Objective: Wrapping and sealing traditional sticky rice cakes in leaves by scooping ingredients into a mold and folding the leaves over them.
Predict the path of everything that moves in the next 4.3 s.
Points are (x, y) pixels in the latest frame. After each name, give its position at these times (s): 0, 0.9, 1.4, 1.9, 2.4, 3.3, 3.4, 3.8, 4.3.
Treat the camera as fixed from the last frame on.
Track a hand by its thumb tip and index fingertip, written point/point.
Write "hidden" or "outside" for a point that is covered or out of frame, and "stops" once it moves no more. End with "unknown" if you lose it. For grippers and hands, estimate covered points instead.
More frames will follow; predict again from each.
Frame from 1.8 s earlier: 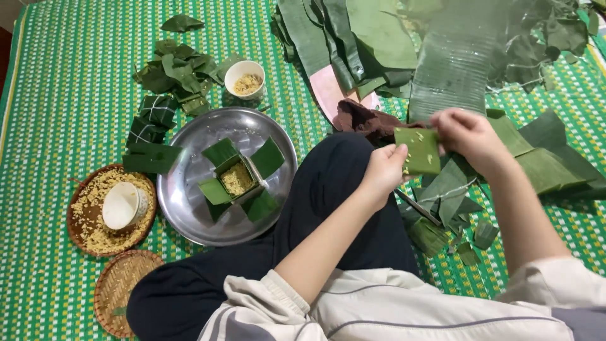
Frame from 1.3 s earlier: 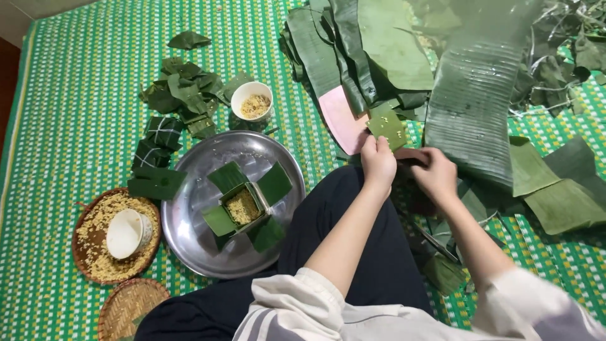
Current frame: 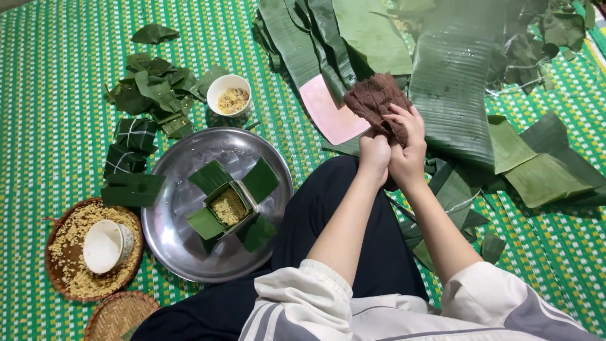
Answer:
small square leaf piece: hidden (412, 134) (407, 114) (442, 135) (405, 119) (198, 236) (166, 237) (177, 219) (201, 218)
brown cloth: (378, 105) (406, 117) (442, 148) (430, 146) (450, 158) (416, 190) (378, 192) hidden hidden
left hand: (387, 128)/(394, 127) (407, 133)/(406, 126) (397, 127)/(399, 119) (418, 132)/(399, 102) (402, 130)/(402, 122) (198, 230)/(207, 232) (155, 244)/(166, 245) (171, 223)/(168, 215) (176, 219)/(170, 207)
right hand: (395, 136)/(382, 115) (432, 128)/(426, 106) (467, 142)/(463, 140) (451, 130)/(445, 130) (462, 149)/(491, 145) (406, 137)/(405, 151) (299, 157)/(283, 146) (188, 207)/(164, 201) (214, 203)/(211, 196)

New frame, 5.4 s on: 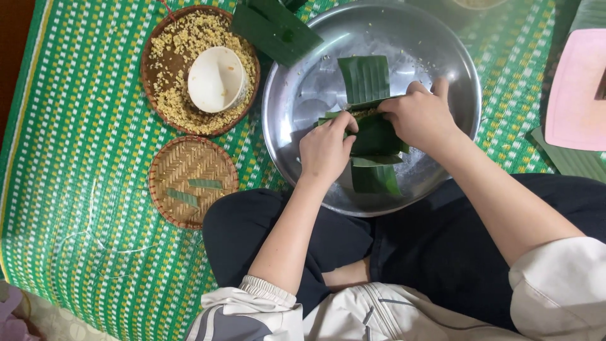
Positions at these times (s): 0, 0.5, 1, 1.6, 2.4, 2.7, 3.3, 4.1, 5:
left hand: (351, 139)/(352, 130) (352, 137)/(352, 129) (351, 144)/(356, 122) (357, 143)/(361, 122) (366, 150)/(363, 127) (359, 149)/(362, 122) (360, 133)/(366, 115) (365, 134)/(369, 121) (342, 131)/(351, 121)
right hand: (390, 115)/(389, 112) (394, 129)/(395, 98) (396, 131)/(397, 122) (388, 148)/(389, 116) (398, 140)/(398, 135) (397, 144)/(401, 133) (393, 114)/(394, 107) (399, 102)/(401, 101) (385, 141)/(376, 130)

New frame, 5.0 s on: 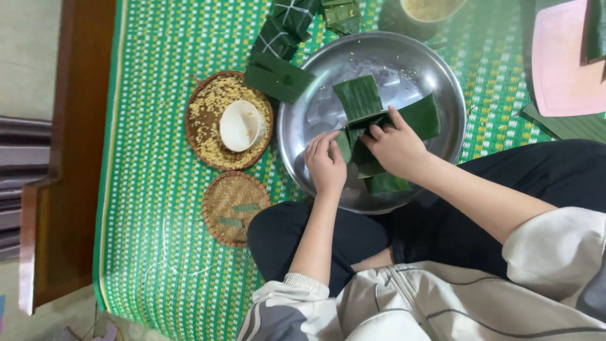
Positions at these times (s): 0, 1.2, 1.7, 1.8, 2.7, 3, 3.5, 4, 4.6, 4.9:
small square leaf piece: (363, 148) (361, 156) (365, 151) (367, 150) (362, 145) (366, 149) (358, 137) stops
left hand: (334, 142)/(339, 132) (349, 152)/(350, 131) (344, 167)/(352, 137) (343, 168)/(352, 138) (357, 169)/(356, 160) (367, 157)/(362, 142) (376, 152)/(361, 131) (367, 155)/(363, 133) (368, 156)/(365, 131) (373, 154)/(368, 132)
right hand: (377, 142)/(367, 135) (378, 149)/(359, 133) (362, 168)/(369, 135) (364, 163)/(372, 144) (382, 158)/(380, 153) (388, 149)/(371, 134) (393, 135)/(374, 117) (391, 137)/(386, 127) (378, 146)/(373, 132) (380, 144)/(376, 133)

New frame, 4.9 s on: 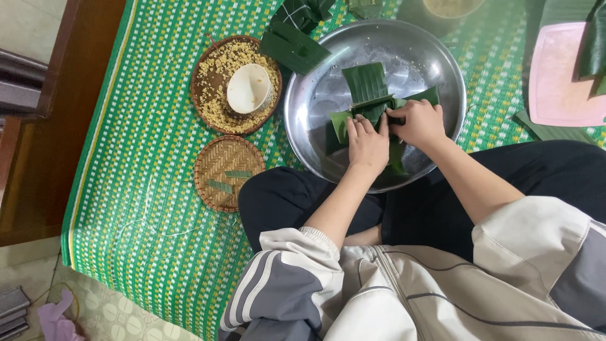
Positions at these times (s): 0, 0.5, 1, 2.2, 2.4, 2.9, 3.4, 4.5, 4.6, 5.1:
right hand: (392, 127)/(390, 117) (399, 99)/(396, 90) (381, 105)/(381, 98) (377, 100)/(374, 90) (376, 103)/(376, 93) (377, 105)/(376, 99) (378, 103)/(376, 97) (374, 99)/(375, 90) (373, 99)/(373, 84) (395, 93)/(374, 88)

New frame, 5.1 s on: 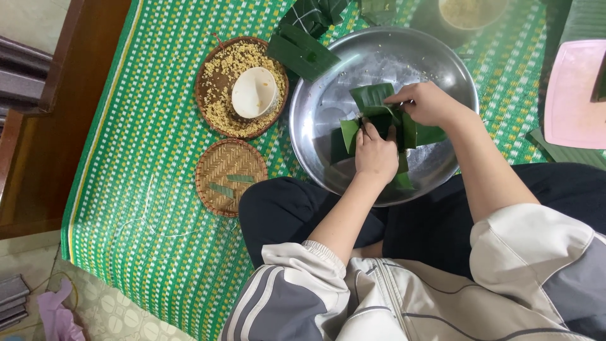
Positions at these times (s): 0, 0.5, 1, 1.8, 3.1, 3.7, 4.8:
right hand: (406, 106)/(386, 100) (407, 118)/(388, 104) (404, 110)/(390, 105) (394, 107)/(395, 101) (393, 110)/(397, 109) (397, 100)/(392, 100) (382, 116)/(379, 109)

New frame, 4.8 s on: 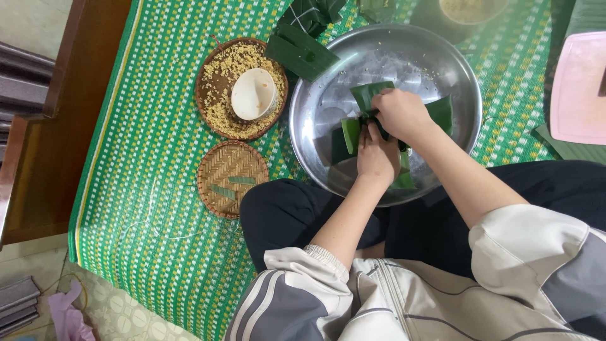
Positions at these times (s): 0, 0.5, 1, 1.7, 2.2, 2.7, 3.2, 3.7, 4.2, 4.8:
left hand: (394, 142)/(384, 123) (395, 146)/(384, 129) (390, 155)/(383, 144) (360, 144)/(358, 131) (363, 145)/(366, 136) (369, 155)/(368, 130) (371, 157)/(370, 139) (372, 155)/(372, 139) (369, 157)/(371, 141) (354, 134)/(342, 139)
right hand: (380, 113)/(377, 106) (379, 124)/(369, 118) (379, 128)/(366, 123) (371, 136)/(365, 125) (373, 150)/(362, 130) (377, 159)/(369, 145) (384, 140)/(378, 137) (384, 133)/(379, 117) (377, 132)/(371, 121) (364, 136)/(362, 128)

